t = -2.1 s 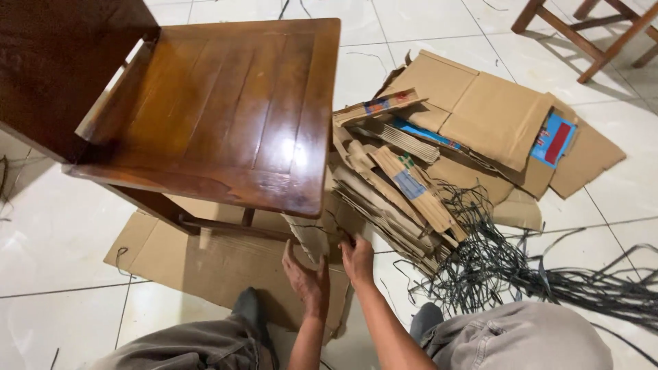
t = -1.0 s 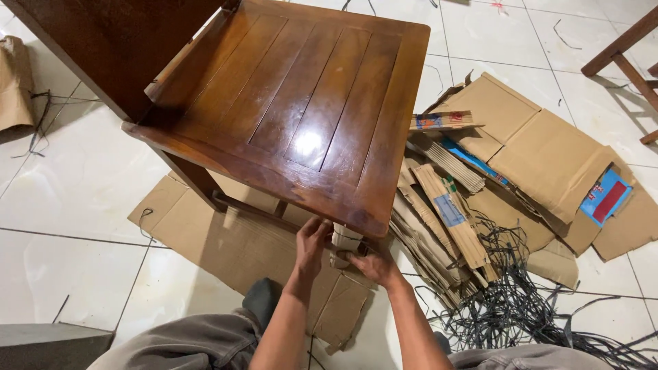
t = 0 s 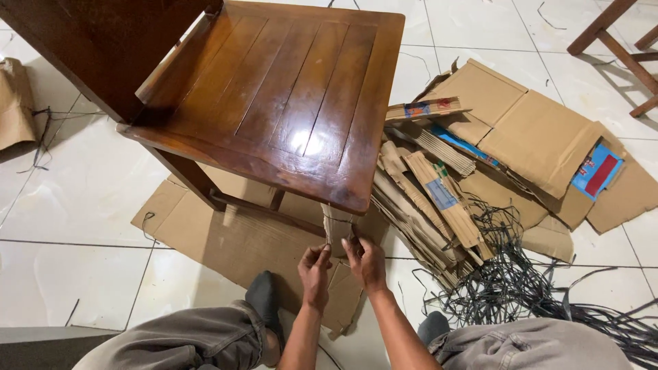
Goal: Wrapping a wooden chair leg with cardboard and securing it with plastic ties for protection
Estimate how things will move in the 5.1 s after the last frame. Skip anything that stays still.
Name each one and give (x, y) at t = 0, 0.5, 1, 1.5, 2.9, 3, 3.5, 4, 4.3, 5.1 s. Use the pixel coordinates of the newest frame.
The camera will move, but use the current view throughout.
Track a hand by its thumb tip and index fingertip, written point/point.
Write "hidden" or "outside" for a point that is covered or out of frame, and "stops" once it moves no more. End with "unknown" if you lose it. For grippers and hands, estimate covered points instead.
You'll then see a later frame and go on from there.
left hand: (326, 249)/(328, 254) (347, 255)/(349, 253) (346, 254)/(349, 249) (345, 261)/(348, 251) (319, 236)/(333, 241) (329, 239)/(335, 245) (335, 240)/(337, 244) (338, 247)/(335, 239) (337, 250)/(334, 243) (345, 252)/(345, 249)
right hand: (344, 243)/(350, 244) (354, 254)/(356, 251) (357, 258)/(351, 253) (341, 244)/(346, 246) (341, 245)/(343, 246) (342, 245)/(344, 246) (343, 244)/(343, 242) (345, 244)/(339, 243) (344, 251)/(340, 241) (351, 244)/(357, 244)

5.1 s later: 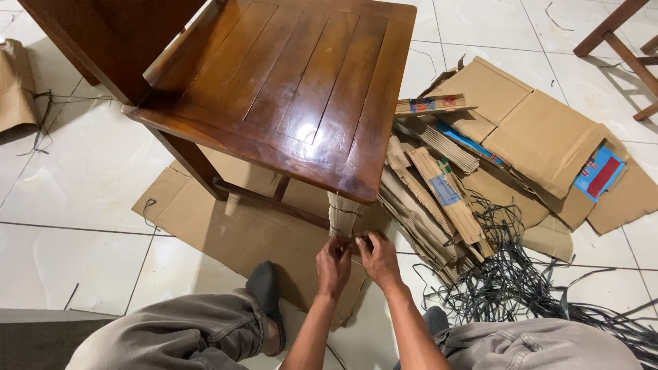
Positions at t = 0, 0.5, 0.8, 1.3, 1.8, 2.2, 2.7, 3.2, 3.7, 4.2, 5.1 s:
left hand: (350, 247)/(350, 243) (337, 246)/(342, 241) (343, 248)/(349, 238) (343, 246)/(351, 241) (347, 249)/(352, 244) (350, 246)/(352, 244) (340, 230)/(349, 236) stops
right hand: (356, 238)/(362, 239) (365, 229)/(370, 226) (364, 228)/(369, 223) (361, 224)/(364, 219) (356, 233)/(360, 239) (356, 235)/(353, 236) stops

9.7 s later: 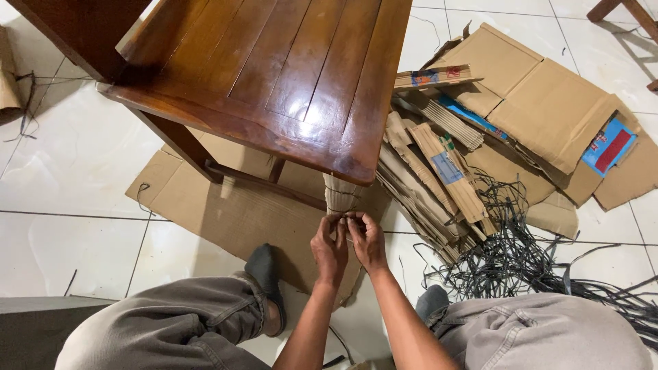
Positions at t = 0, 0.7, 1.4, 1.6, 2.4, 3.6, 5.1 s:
thin plastic tie: (344, 214) (344, 213) (348, 212) (349, 212) (348, 215) (359, 240) (375, 249)
left hand: (342, 222)/(342, 219) (342, 221)/(341, 218) (338, 216)/(336, 218) (338, 216)/(336, 217) (350, 215)/(351, 217) (350, 237)/(353, 243) (373, 242)/(381, 251)
right hand: (350, 220)/(346, 218) (350, 220)/(345, 220) (357, 214)/(366, 212) (361, 214)/(370, 211) (351, 224)/(349, 223) (360, 258)/(362, 255) (377, 271)/(378, 276)

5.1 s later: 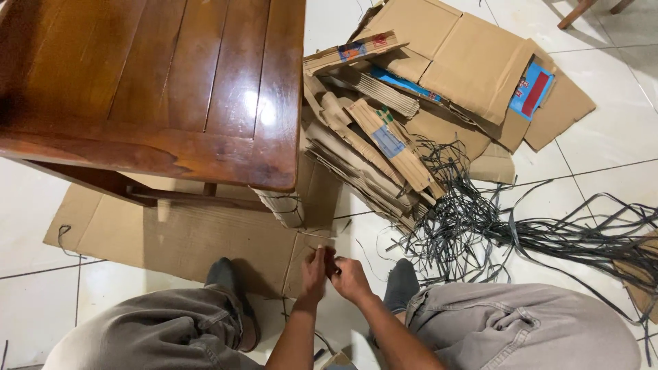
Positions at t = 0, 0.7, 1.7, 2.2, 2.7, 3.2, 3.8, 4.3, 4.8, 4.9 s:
thin plastic tie: (329, 250) (325, 247) (340, 213) (295, 241) (292, 239) (289, 236) stops
left hand: (325, 244)/(336, 250) (310, 247)/(323, 247) (264, 223)/(267, 220) (270, 225)/(271, 220) (267, 228)/(271, 232) (272, 241)/(271, 240) (289, 240)/(289, 243) (291, 244)/(285, 253) (294, 252)/(297, 256) (289, 247)/(290, 242)
right hand: (334, 272)/(336, 277) (338, 253)/(343, 248) (350, 221)/(347, 227) (301, 226)/(302, 214) (297, 222)/(301, 207) (301, 232)/(302, 233) (291, 257)/(291, 257) (301, 240)/(300, 240) (290, 238)/(293, 241) (290, 238)/(293, 241)

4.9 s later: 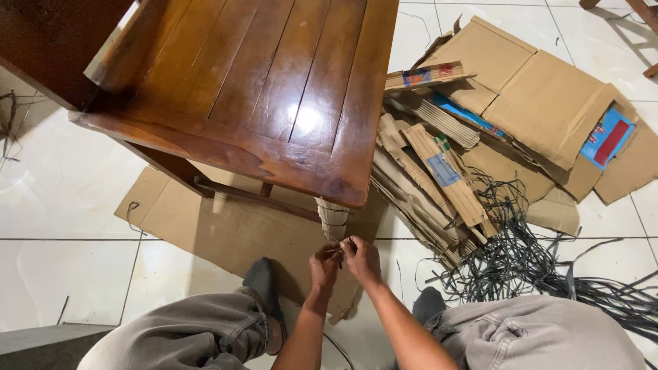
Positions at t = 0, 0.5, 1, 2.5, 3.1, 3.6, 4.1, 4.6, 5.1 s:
left hand: (340, 252)/(341, 247) (339, 247)/(340, 251) (339, 246)/(341, 248) (337, 242)/(339, 240) (321, 246)/(334, 241) (330, 244)/(328, 243) (331, 241)/(323, 245) (345, 241)/(345, 246) (346, 248)/(342, 248)
right hand: (343, 242)/(344, 246) (350, 253)/(347, 250) (348, 249)/(345, 243) (346, 244)/(350, 244) (348, 247)/(346, 243) (355, 232)/(359, 230) (356, 234)/(360, 229) (342, 253)/(342, 250) (340, 242)/(345, 243)

